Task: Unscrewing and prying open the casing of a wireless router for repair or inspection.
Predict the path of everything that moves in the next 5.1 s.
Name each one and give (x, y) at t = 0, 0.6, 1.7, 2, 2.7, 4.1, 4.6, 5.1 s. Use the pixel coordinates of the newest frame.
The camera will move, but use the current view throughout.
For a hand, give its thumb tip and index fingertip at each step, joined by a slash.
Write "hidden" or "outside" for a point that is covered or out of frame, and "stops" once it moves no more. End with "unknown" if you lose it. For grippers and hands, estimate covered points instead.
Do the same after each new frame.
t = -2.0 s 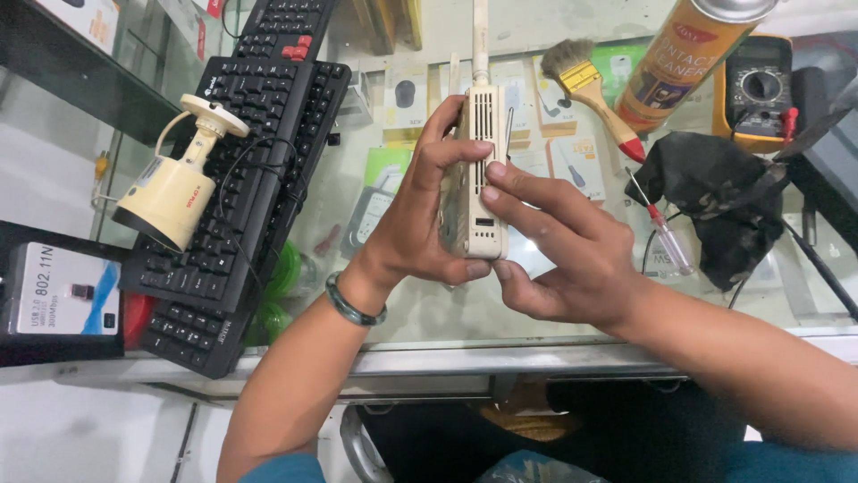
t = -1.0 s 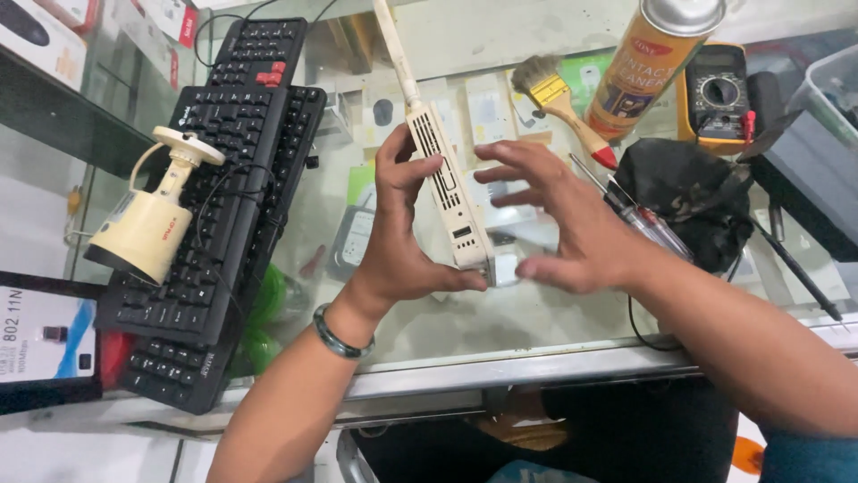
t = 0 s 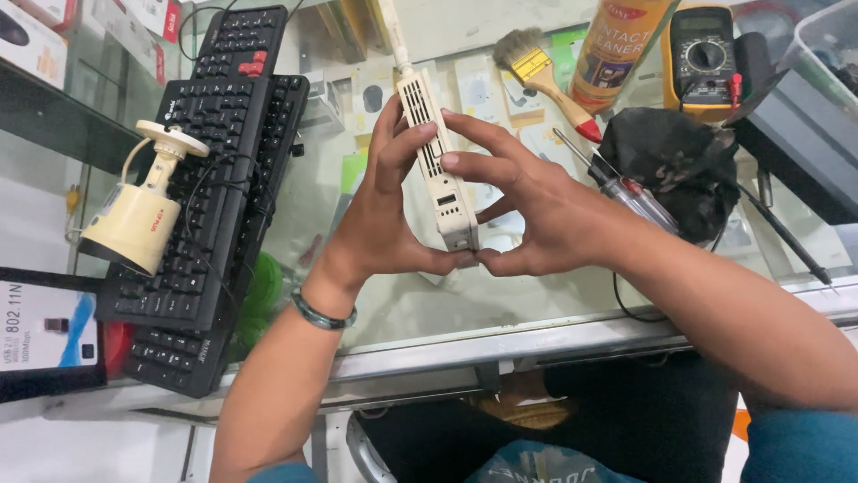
cream wireless router with antennas: (437, 164) (435, 165) (405, 155) (409, 155) (411, 149) (416, 148) (411, 153) (412, 157)
screwdriver with red collar and clear handle: (638, 190) (638, 190) (634, 179) (617, 174) (507, 243) (508, 249) (550, 241) (496, 242)
left hand: (474, 255)/(431, 134) (469, 259)/(423, 134) (467, 230)/(384, 122) (474, 232)/(384, 125) (484, 219)/(386, 130) (495, 197)/(396, 135) (488, 204)/(390, 144) (488, 212)/(389, 145)
right hand: (477, 255)/(445, 165) (477, 259)/(442, 168) (655, 180)/(648, 186) (632, 182)/(643, 185) (497, 262)/(513, 237) (496, 234)/(499, 263) (521, 223)/(535, 258) (491, 251)/(486, 258)

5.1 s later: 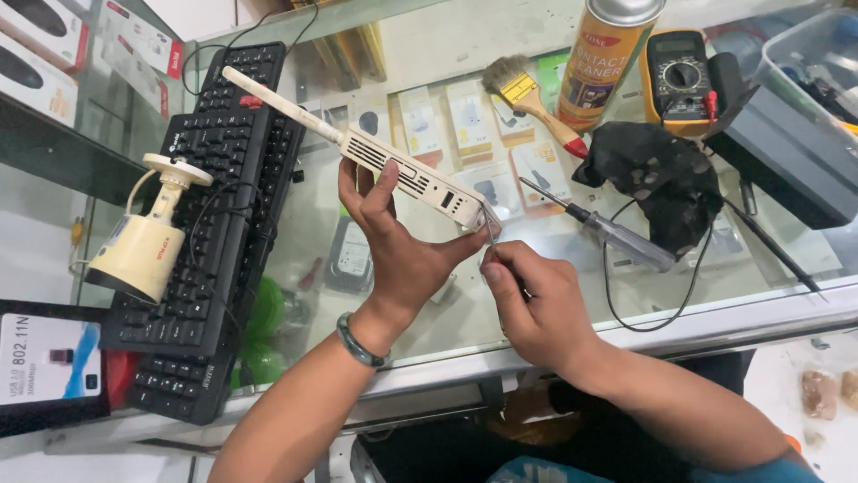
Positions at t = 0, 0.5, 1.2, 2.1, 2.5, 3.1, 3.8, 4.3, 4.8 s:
cream wireless router with antennas: (413, 181) (424, 189) (430, 187) (429, 187) (427, 189) (418, 184) (421, 185) (416, 182) (428, 186)
screwdriver with red collar and clear handle: (497, 260) (553, 298) (518, 259) (501, 278) (500, 280) (483, 271) (533, 255) (491, 267) (509, 279)
left hand: (489, 231)/(392, 171) (496, 239)/(406, 185) (490, 235)/(402, 177) (487, 226)/(382, 155) (487, 231)/(380, 155) (479, 226)/(369, 160) (481, 231)/(374, 149) (469, 233)/(363, 148) (481, 241)/(385, 146)
right hand: (493, 269)/(488, 275) (537, 285)/(539, 316) (514, 268)/(498, 262) (499, 291)/(487, 279) (499, 294)/(486, 283) (480, 279)/(471, 282) (536, 258)/(530, 289) (489, 277)/(476, 276) (510, 285)/(490, 296)

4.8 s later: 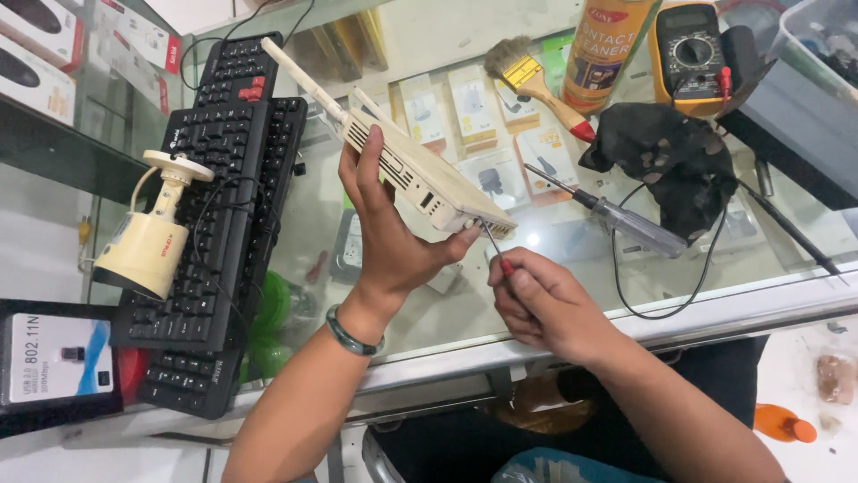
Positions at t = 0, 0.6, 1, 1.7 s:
cream wireless router with antennas: (421, 176) (417, 176) (419, 175) (400, 172)
screwdriver with red collar and clear handle: (508, 268) (501, 269) (495, 259) (478, 245)
left hand: (477, 230)/(375, 136) (476, 231)/(377, 134) (476, 232)/(369, 155) (449, 203)/(338, 143)
right hand: (508, 275)/(489, 287) (502, 280)/(490, 282) (492, 266)/(485, 275) (476, 246)/(475, 252)

